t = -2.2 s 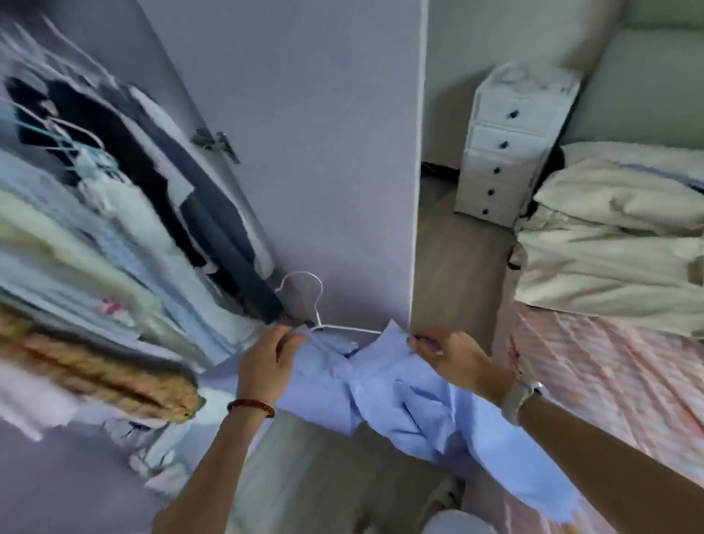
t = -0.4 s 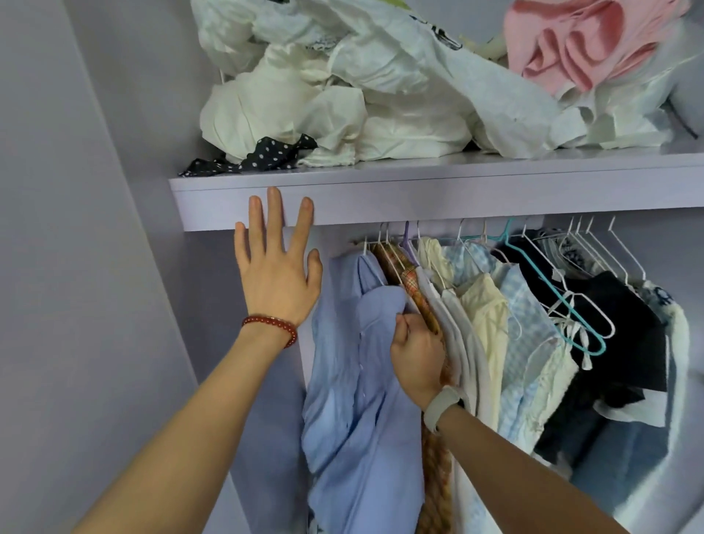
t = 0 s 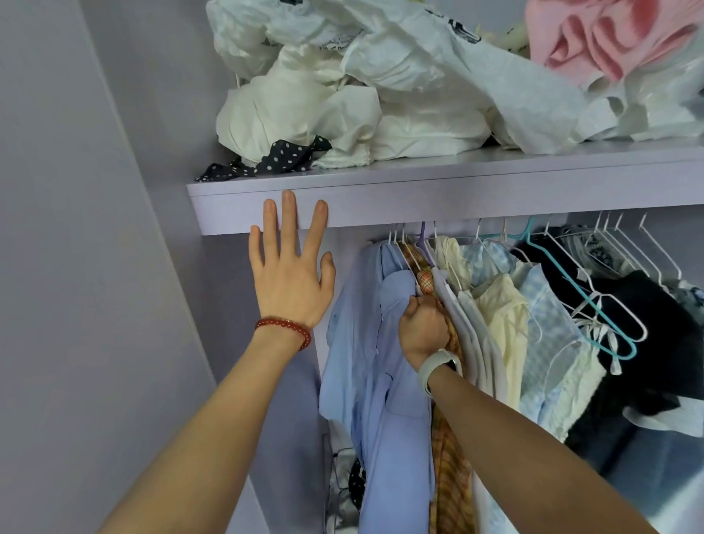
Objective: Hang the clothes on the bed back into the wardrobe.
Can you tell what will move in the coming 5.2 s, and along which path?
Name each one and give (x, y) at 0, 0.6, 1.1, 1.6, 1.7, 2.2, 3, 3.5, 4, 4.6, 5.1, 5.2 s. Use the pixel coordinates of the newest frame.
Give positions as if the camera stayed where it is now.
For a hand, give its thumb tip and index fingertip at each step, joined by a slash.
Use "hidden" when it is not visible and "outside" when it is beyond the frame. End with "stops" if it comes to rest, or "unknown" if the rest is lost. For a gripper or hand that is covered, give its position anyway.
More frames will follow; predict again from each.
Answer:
lavender-blue shirt on white hanger: (383, 396) (417, 419) stops
left hand: (320, 253)/(315, 202) (383, 387)/(383, 348) outside unknown
right hand: (417, 296)/(420, 304) (483, 384)/(480, 356) outside unknown

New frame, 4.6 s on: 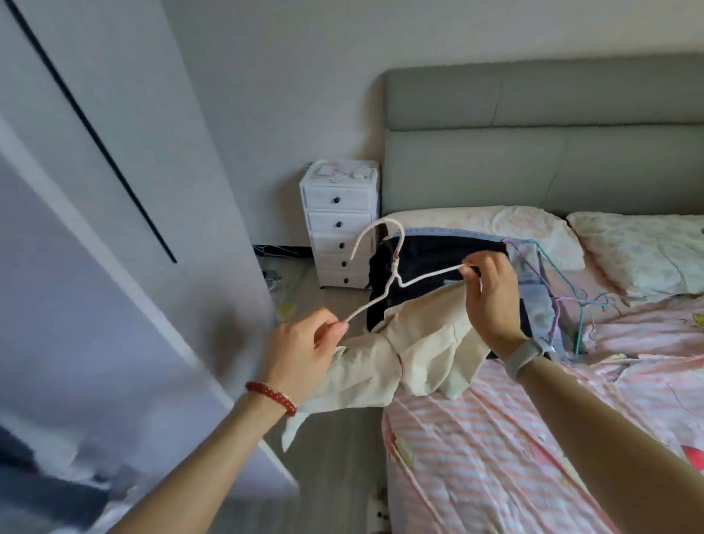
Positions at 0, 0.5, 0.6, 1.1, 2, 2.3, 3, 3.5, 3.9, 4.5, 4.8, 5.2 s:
beige trousers on pale hanger: (396, 352) outside outside outside hidden hidden hidden hidden hidden hidden hidden hidden
black trousers on pink hanger: (435, 264) (435, 264) (435, 264) (435, 264) (435, 264) (435, 264) (435, 264) (435, 264) (435, 264) (435, 264) (435, 264) (481, 240)
left hand: (347, 320)/(337, 336) outside outside unknown
right hand: (466, 262)/(464, 266) (166, 499)/(194, 487) outside outside unknown

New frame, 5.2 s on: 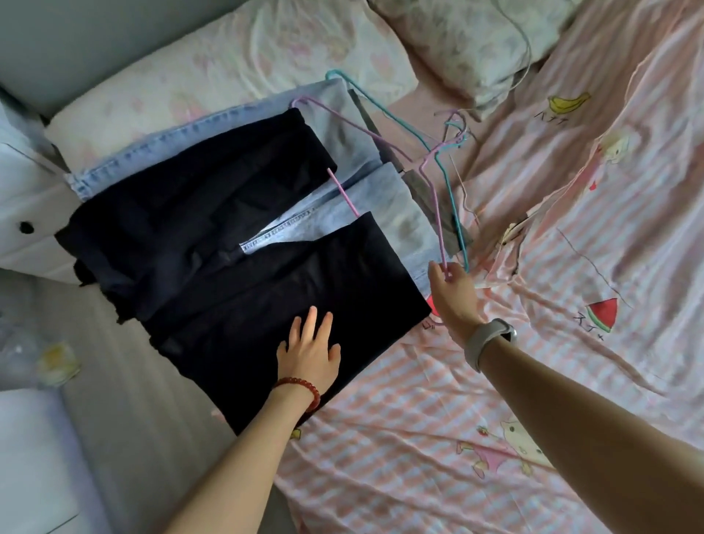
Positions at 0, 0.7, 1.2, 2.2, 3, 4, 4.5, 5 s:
black trousers on pink hanger: (242, 281) (262, 271) (261, 287) hidden hidden hidden hidden hidden
left hand: (335, 341)/(327, 309) (277, 191)/(270, 180) (178, 253)/(176, 249) unknown
right hand: (432, 264)/(429, 272) (427, 208)/(419, 214) (434, 158)/(422, 164) unknown

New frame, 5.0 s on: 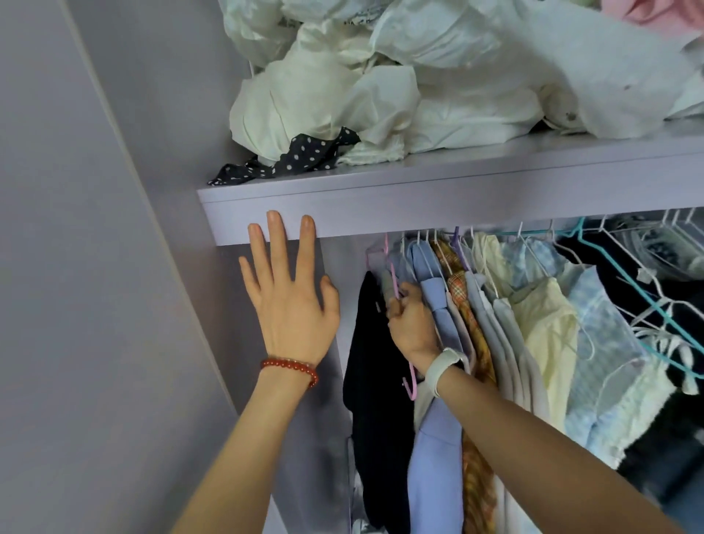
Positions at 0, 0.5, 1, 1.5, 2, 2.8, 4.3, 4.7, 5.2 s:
black trousers on pink hanger: (380, 407) (401, 462) stops
left hand: (319, 278)/(303, 216) (511, 422)/(507, 380) unknown
right hand: (398, 296)/(400, 284) (625, 449)/(612, 418) unknown

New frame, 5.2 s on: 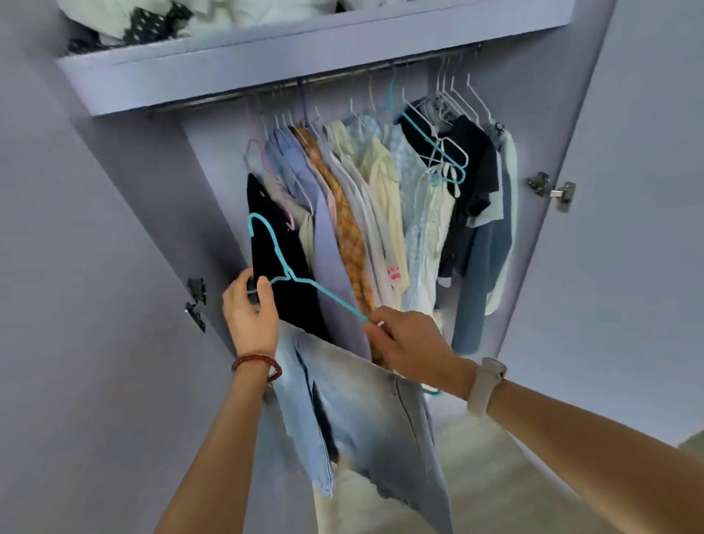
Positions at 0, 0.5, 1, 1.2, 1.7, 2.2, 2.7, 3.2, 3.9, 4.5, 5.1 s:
blue jeans on teal hanger: (357, 418) (273, 313) (268, 287) (265, 294) (255, 276) (276, 275) (310, 356) stops
left hand: (261, 278)/(253, 266) (165, 151)/(125, 115) (164, 139)/(123, 91) (163, 138)/(125, 90) (160, 134)/(127, 93) (163, 141)/(126, 94) (286, 236)/(276, 216) (600, 387)/(605, 366) outside outside outside
right hand: (363, 317)/(367, 322) (253, 192)/(254, 207) (248, 193)/(251, 205) (243, 210)/(247, 226) (235, 169)/(236, 185) (261, 174)/(267, 183) (349, 219)/(342, 211) outside/(691, 409) outside outside unknown

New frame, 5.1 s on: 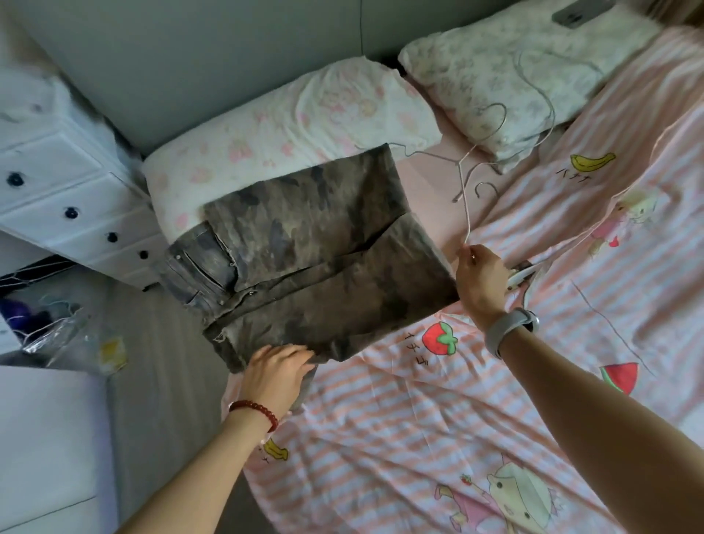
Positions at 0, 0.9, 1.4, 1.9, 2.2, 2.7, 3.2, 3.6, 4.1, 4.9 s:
camouflage trousers on white hanger: (313, 264) outside outside outside outside hidden hidden hidden hidden hidden

